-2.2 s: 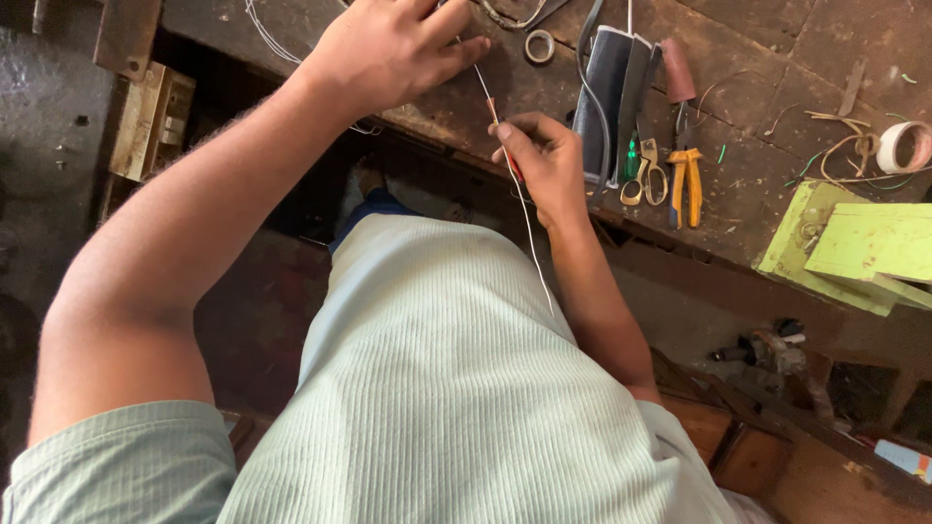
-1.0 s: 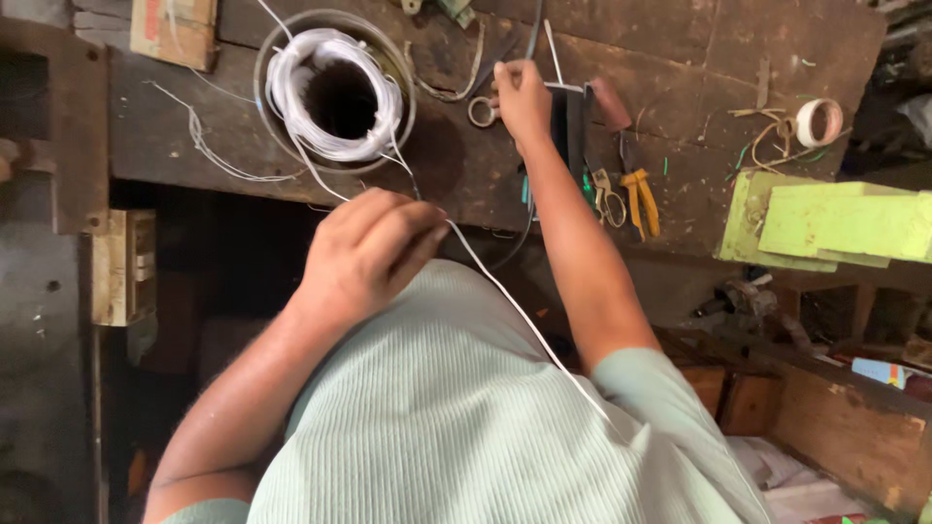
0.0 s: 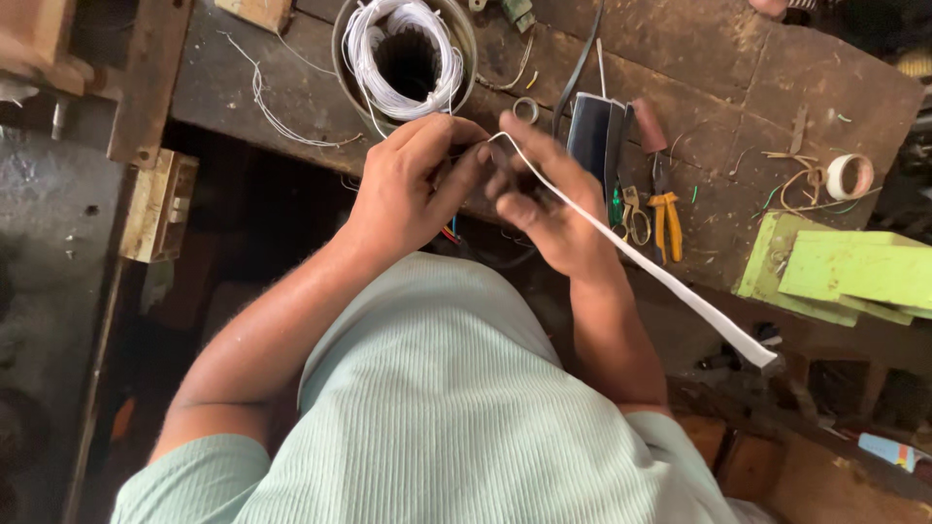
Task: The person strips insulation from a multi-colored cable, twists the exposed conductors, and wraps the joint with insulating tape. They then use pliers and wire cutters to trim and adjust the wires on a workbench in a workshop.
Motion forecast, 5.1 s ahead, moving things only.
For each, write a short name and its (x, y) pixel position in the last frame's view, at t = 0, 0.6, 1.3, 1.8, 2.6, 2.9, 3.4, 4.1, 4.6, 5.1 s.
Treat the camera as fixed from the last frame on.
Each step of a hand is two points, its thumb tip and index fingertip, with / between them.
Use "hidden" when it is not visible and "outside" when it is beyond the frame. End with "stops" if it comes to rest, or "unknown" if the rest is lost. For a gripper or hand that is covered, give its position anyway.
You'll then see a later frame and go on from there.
white insulated copper lead wire: (539, 175) (566, 240) (581, 275) (572, 286) (568, 311) (562, 328) (575, 289) (565, 308) (559, 253) (579, 256)
flat metal knife blade: (504, 172) (516, 194) (520, 216) (523, 232) (509, 276) (634, 339) (517, 256) (482, 273) (479, 264) (475, 253)
left hand: (480, 156)/(476, 140) (508, 205)/(482, 208) (492, 251)/(469, 250) (491, 267)/(463, 258) (484, 292)/(458, 280) (462, 279)/(433, 273) (467, 259)/(429, 251) (457, 276)/(434, 266) (458, 241)/(413, 232) (462, 239)/(428, 235)
right hand: (506, 211)/(511, 135) (514, 228)/(520, 184) (880, 374)/(863, 378) (491, 275)/(524, 214) (511, 304)/(500, 259) (628, 369)/(623, 326) (489, 290)/(528, 226) (468, 301)/(474, 249) (546, 298)/(546, 259) (481, 276)/(483, 226)

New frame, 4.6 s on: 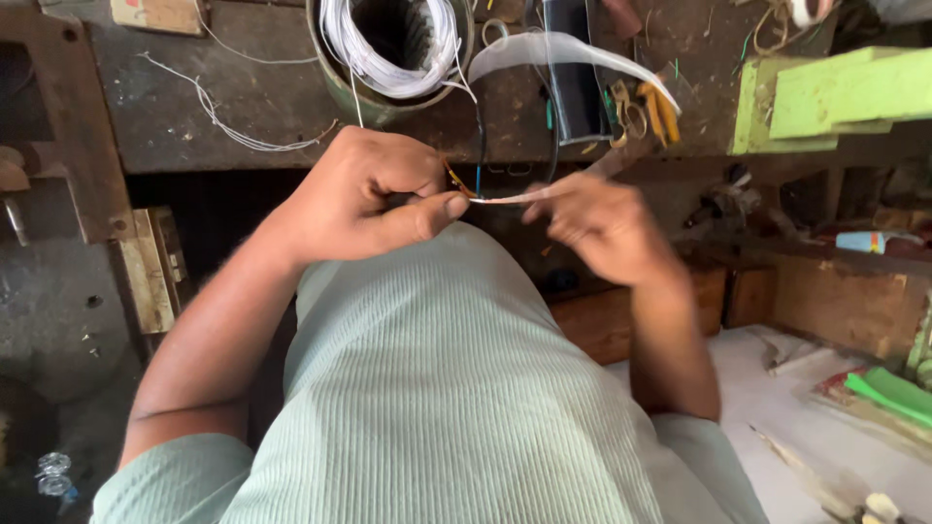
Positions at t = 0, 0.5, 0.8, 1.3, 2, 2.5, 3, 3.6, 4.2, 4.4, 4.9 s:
white insulated copper lead wire: (561, 186) (583, 183) (560, 213) (544, 109) (535, 118) (543, 127) (579, 180) (561, 158) (589, 187) (580, 140) (565, 113)
flat metal knife blade: (488, 228) (485, 220) (769, 228) (634, 206) (491, 183) (472, 189) (507, 210) (489, 196) (633, 134) (581, 150) (466, 187)
left hand: (452, 210)/(399, 215) (456, 206)/(416, 213) (405, 184)/(349, 195) (428, 159)/(387, 167) (422, 162)/(409, 169) (419, 162)/(405, 176) (459, 197)/(430, 204) (455, 188)/(426, 188) (469, 211)/(418, 215) (464, 193)/(416, 200) (442, 187)/(387, 192)
right hand: (551, 231)/(540, 192) (486, 236)/(472, 184) (594, 208)/(603, 156) (486, 213)/(469, 172) (503, 186)/(448, 152) (488, 187)/(452, 155) (522, 219)/(491, 195) (498, 222)/(487, 163) (608, 189)/(583, 127) (555, 195)/(522, 129) (477, 207)/(452, 161)

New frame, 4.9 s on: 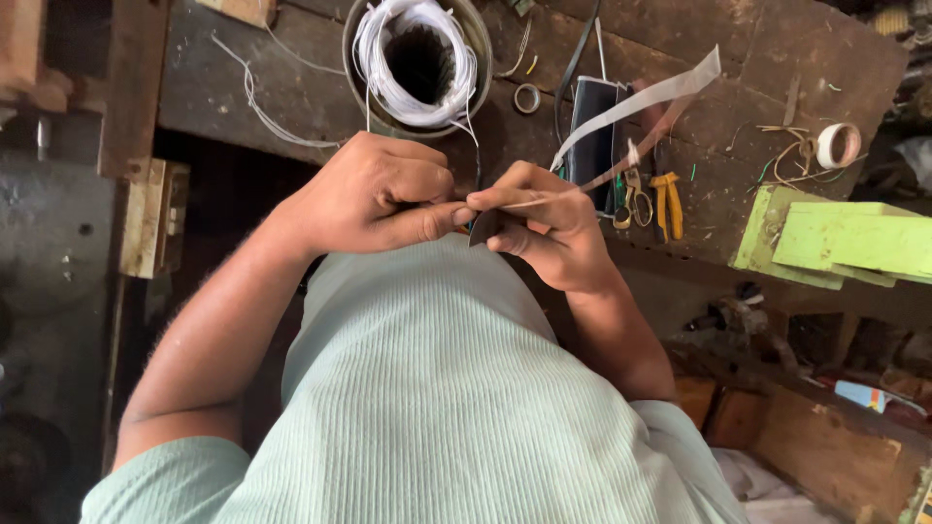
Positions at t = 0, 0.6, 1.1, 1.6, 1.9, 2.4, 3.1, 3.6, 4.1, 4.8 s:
white insulated copper lead wire: (590, 186) (595, 187) (578, 204) (574, 143) (571, 102) (597, 153) (609, 118) (606, 145) (620, 149) (619, 161)
flat metal knife blade: (485, 227) (515, 177) (462, 202) (497, 199) (518, 197) (706, 143) (500, 166) (550, 212) (508, 152) (513, 199)
left hand: (463, 220)/(413, 211) (465, 210)/(425, 201) (450, 217)/(412, 207) (451, 200)/(398, 193) (447, 173)/(411, 169) (424, 159)/(389, 164) (467, 156)/(427, 165) (480, 181)/(435, 188) (481, 190)/(442, 195) (478, 195)/(428, 189)
right hand: (490, 248)/(479, 201) (500, 216)/(491, 148) (453, 222)/(437, 182) (545, 200)/(532, 150) (508, 209)/(472, 145) (687, 151)/(655, 111) (512, 173)/(484, 135) (564, 212)/(548, 162) (509, 180)/(491, 128) (519, 222)/(500, 158)

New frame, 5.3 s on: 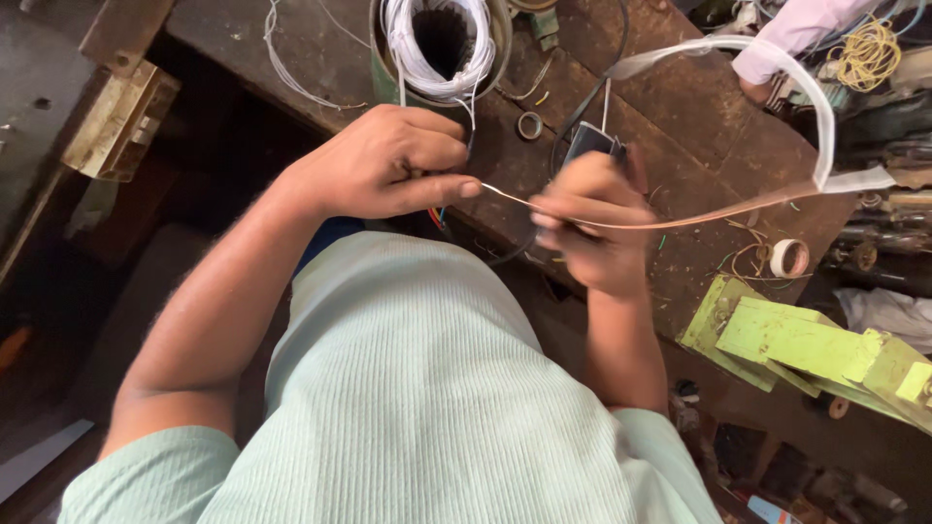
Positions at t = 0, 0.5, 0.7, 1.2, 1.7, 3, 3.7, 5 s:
white insulated copper lead wire: (633, 227) (624, 182) (621, 184) (618, 173) (628, 166) (612, 186) (611, 188) (607, 132)
flat metal knife blade: (527, 188) (540, 173) (610, 169) (607, 162) (610, 160) (608, 173) (596, 179) (557, 171)
left hand: (474, 195)/(437, 179) (485, 182)/(442, 174) (486, 183)/(453, 169) (496, 198)/(520, 175) (528, 173)/(535, 191) (522, 209)/(535, 191) (515, 208)/(515, 201) (507, 156)/(503, 143)
right hand: (549, 230)/(554, 205) (539, 197)/(543, 144) (589, 179)/(578, 179) (577, 168)/(581, 187) (581, 164)/(576, 182) (576, 182)/(570, 197) (565, 183)/(564, 201) (542, 182)/(554, 125)

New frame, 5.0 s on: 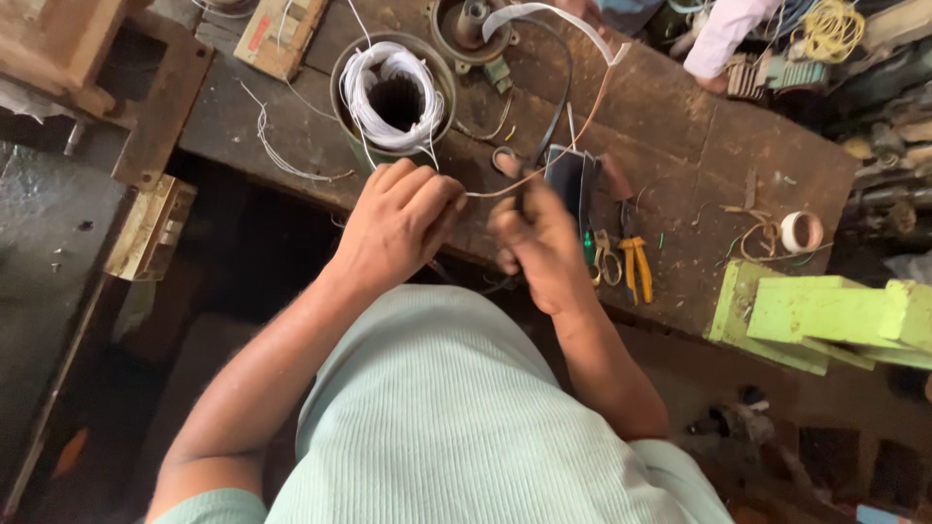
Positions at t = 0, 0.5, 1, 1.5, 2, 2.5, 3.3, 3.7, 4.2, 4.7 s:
white insulated copper lead wire: (553, 160) (545, 195) (578, 254) (569, 230) (566, 245) (581, 252) (567, 232) (565, 238) (566, 223) (581, 262)
flat metal knife blade: (518, 204) (490, 204) (522, 257) (475, 242) (465, 256) (510, 252) (554, 227) (535, 228) (500, 250) (587, 272)
left hand: (467, 201)/(460, 190) (466, 237)/(457, 226) (458, 234)/(444, 231) (450, 226)/(435, 223) (450, 239)/(429, 236) (464, 238)/(445, 234) (457, 247)/(444, 242) (452, 244)/(443, 239) (451, 228)/(434, 228) (451, 239)/(429, 237)
right hand: (504, 217)/(508, 163) (487, 215)/(471, 177) (529, 266)/(506, 225) (469, 265)/(458, 210) (468, 267)/(464, 230) (514, 260)/(505, 215) (549, 246)/(538, 191) (522, 236)/(509, 198) (489, 268)/(484, 214) (560, 283)/(557, 245)

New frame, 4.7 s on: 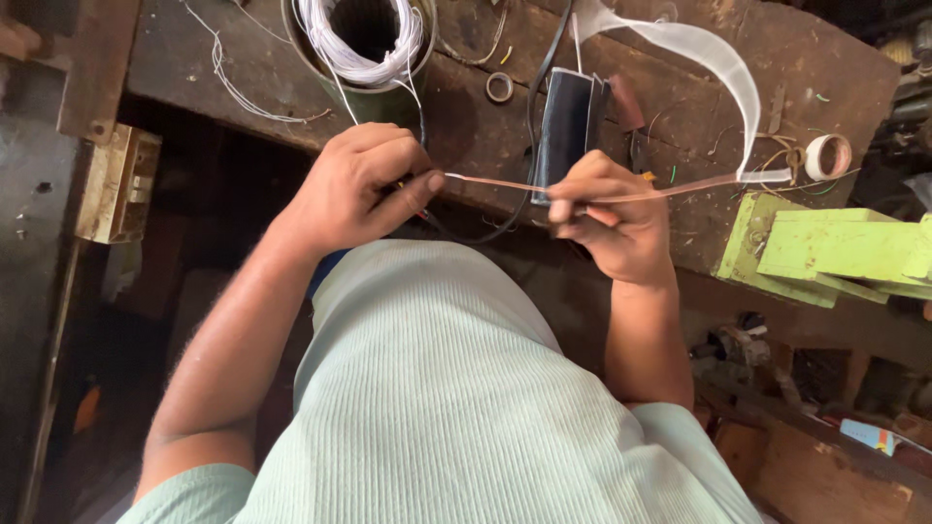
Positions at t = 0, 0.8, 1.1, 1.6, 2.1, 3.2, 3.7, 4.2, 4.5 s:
white insulated copper lead wire: (582, 199) (596, 158) (571, 142) (560, 173) (554, 167) (428, 238) (439, 191) stops
flat metal knife blade: (590, 213) (683, 119) (508, 186) (620, 187) (560, 173) (555, 236) (548, 75) (543, 49) (543, 49)
left hand: (433, 180)/(406, 178) (430, 158)/(409, 157) (422, 160)/(405, 160) (426, 164)/(401, 164) (429, 185)/(412, 177) (362, 203)/(353, 157) (355, 189)/(349, 167) (361, 209)/(354, 190) (385, 201)/(369, 174)
right hand: (559, 226)/(555, 182) (649, 143)/(634, 80) (495, 206)/(492, 141) (580, 203)/(578, 160) (553, 170)/(542, 126) (535, 244)/(554, 197) (554, 95)/(565, 72) (506, 195)/(499, 180) (496, 193)/(485, 177)

